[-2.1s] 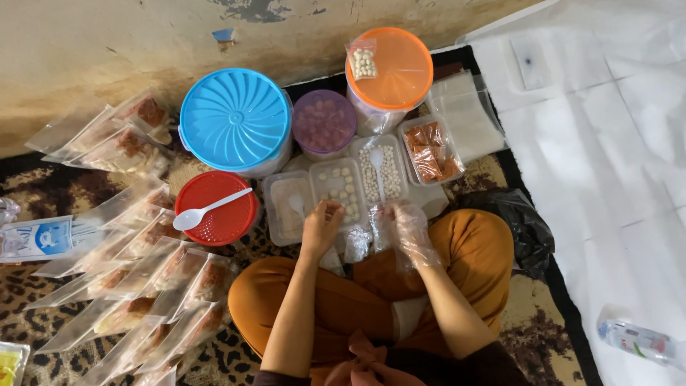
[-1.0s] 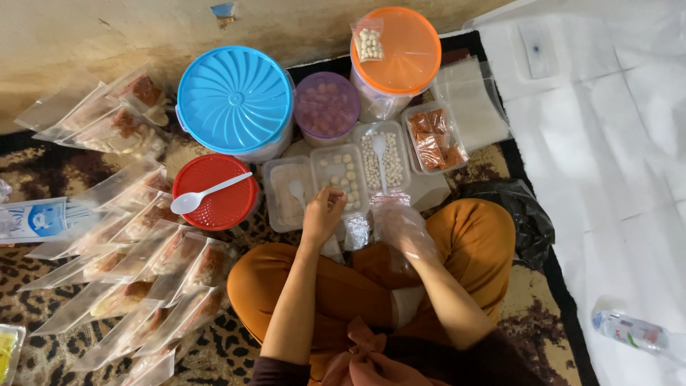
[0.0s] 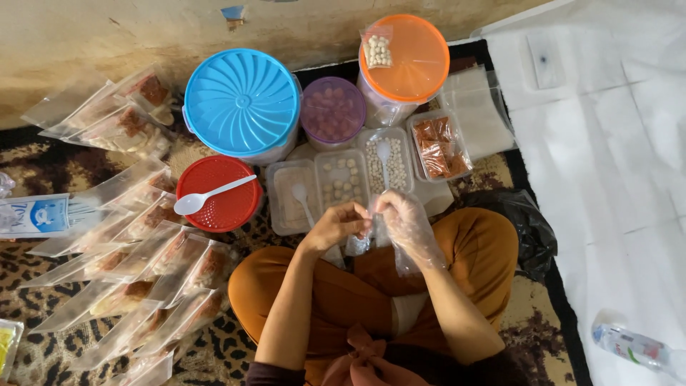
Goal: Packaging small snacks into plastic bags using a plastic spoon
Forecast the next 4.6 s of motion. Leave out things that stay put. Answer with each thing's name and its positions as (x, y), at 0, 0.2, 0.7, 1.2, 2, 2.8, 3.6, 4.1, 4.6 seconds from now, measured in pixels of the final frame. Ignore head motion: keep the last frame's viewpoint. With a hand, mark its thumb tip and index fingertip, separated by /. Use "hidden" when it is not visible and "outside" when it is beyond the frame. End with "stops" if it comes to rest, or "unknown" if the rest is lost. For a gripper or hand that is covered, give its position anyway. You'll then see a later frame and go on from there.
small clear zip bag: (374, 222) (359, 202) (358, 204) (353, 203) (369, 221) (378, 257) (388, 295) stops
left hand: (370, 225)/(370, 217) (354, 206)/(352, 199) (355, 203)/(360, 200) (356, 204)/(355, 204) (370, 224)/(368, 225) (381, 274)/(376, 261) (389, 303)/(390, 304) (384, 307)/(383, 303) (377, 306)/(373, 315)
right hand: (379, 208)/(374, 213) (372, 196)/(370, 191) (357, 209)/(357, 198) (353, 214)/(360, 202) (371, 224)/(374, 223) (374, 268)/(383, 264) (388, 303)/(385, 303) (386, 306)/(383, 302) (391, 292)/(397, 294)

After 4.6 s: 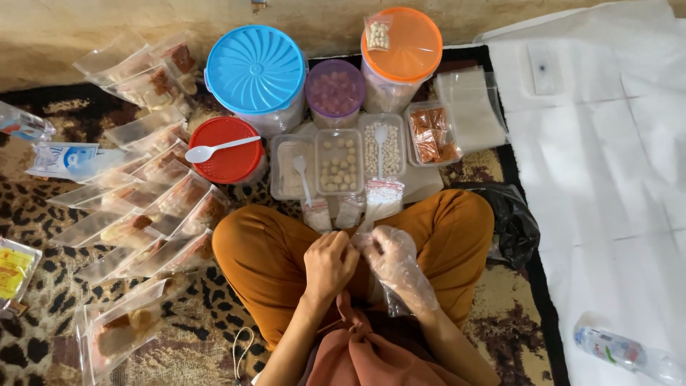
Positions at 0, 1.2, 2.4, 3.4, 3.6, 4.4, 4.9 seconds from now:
small clear zip bag: (360, 240) (361, 235) (369, 233) (364, 230) (363, 229) (350, 204) (336, 176)
left hand: (349, 247)/(345, 254) (376, 259)/(361, 209) (382, 255)/(369, 205) (372, 248)/(367, 206) (371, 247)/(364, 202) (364, 227)/(356, 189) (349, 196)/(343, 158)
right hand: (365, 239)/(370, 242) (366, 234)/(367, 232) (379, 236)/(378, 227) (368, 229)/(359, 211) (372, 230)/(354, 211) (351, 210)/(355, 192) (332, 175)/(335, 158)

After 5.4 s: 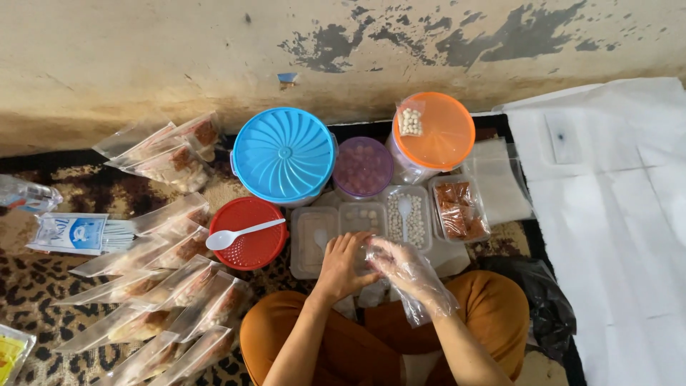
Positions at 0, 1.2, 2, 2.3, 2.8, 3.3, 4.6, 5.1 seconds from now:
small clear zip bag: (368, 256) (338, 232) (302, 225) (302, 224) (319, 232) (333, 239) (336, 227) (336, 227)
round purple lid: (362, 166) (369, 172) (434, 127) stops
white plastic spoon: (241, 233) (241, 233) (241, 233) (241, 233) (239, 232) (285, 215) (351, 156) (357, 171)
left hand: (381, 279)/(371, 236) (355, 235)/(336, 216) (309, 223)/(296, 212) (310, 222)/(298, 211) (352, 233)/(332, 218) (347, 244)/(328, 219) (352, 237)/(332, 209) (352, 237)/(331, 210)
right hand: (373, 260)/(364, 242) (388, 193)/(393, 189) (407, 230)/(402, 214) (335, 295)/(322, 288) (254, 237)/(237, 217) (304, 207)/(298, 199) (355, 155)/(358, 154) (362, 170)/(364, 171)

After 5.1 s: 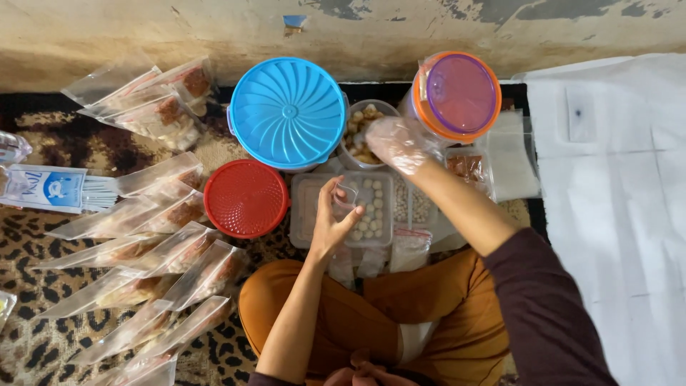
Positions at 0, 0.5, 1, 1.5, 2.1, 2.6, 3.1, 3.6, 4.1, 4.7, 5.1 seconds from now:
white plastic spoon: (366, 137) (370, 131) (375, 125) hidden hidden (380, 156) (378, 143) (373, 136) (368, 129) (385, 141) (381, 133)
right hand: (374, 136)/(376, 138) (391, 119)/(392, 118) (391, 127)/(392, 132) (382, 134)/(384, 140) (394, 127)/(397, 135) (388, 147)/(396, 144) (388, 138)/(392, 146) (377, 144)/(377, 153) (379, 127)/(380, 128) (399, 142)/(399, 143) (395, 142)/(393, 149)

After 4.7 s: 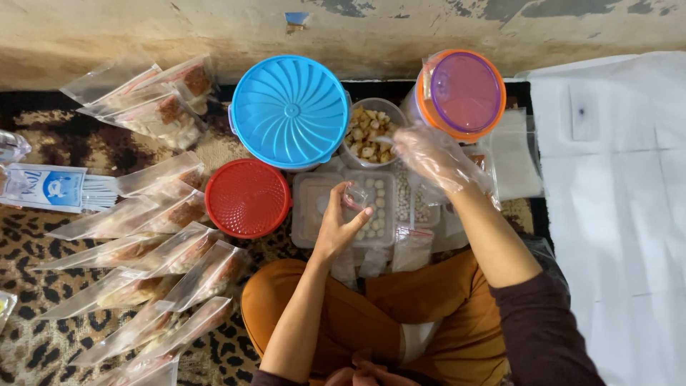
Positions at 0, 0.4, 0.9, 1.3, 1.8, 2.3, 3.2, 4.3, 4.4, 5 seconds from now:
white plastic spoon: (388, 140) (384, 132) (381, 134) (377, 135) (378, 131) (387, 145) (374, 152) (395, 142) (395, 145) (393, 150)
right hand: (402, 141)/(402, 143) (398, 141)/(396, 148) (390, 128)/(388, 137) (391, 134)/(390, 141) (403, 124)/(409, 124) (400, 151)/(398, 153) (375, 152)/(376, 160) (414, 157)/(408, 158) (413, 159)/(404, 157) (407, 154)/(400, 155)

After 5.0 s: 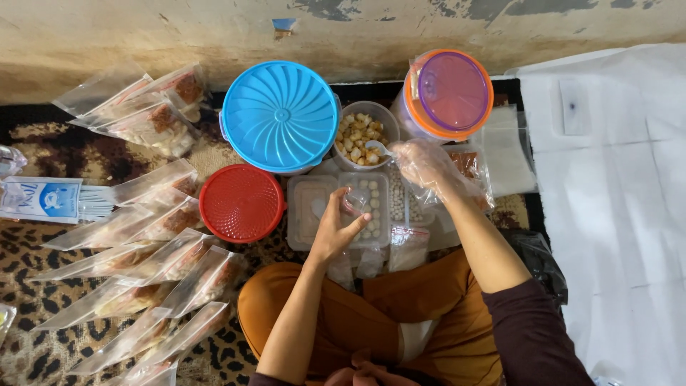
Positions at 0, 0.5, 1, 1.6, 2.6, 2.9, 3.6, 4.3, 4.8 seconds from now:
white plastic spoon: (385, 151) (380, 155) (376, 150) (388, 161) (394, 155) (364, 155) (373, 136) (365, 157) (366, 157)
right hand: (398, 155)/(391, 156) (388, 158)/(380, 158) (383, 150)/(380, 150) (400, 161)/(393, 157) (409, 171)/(396, 166) (361, 158)/(354, 154) (377, 145)/(380, 146) (374, 159)/(370, 160) (374, 160)/(367, 158)

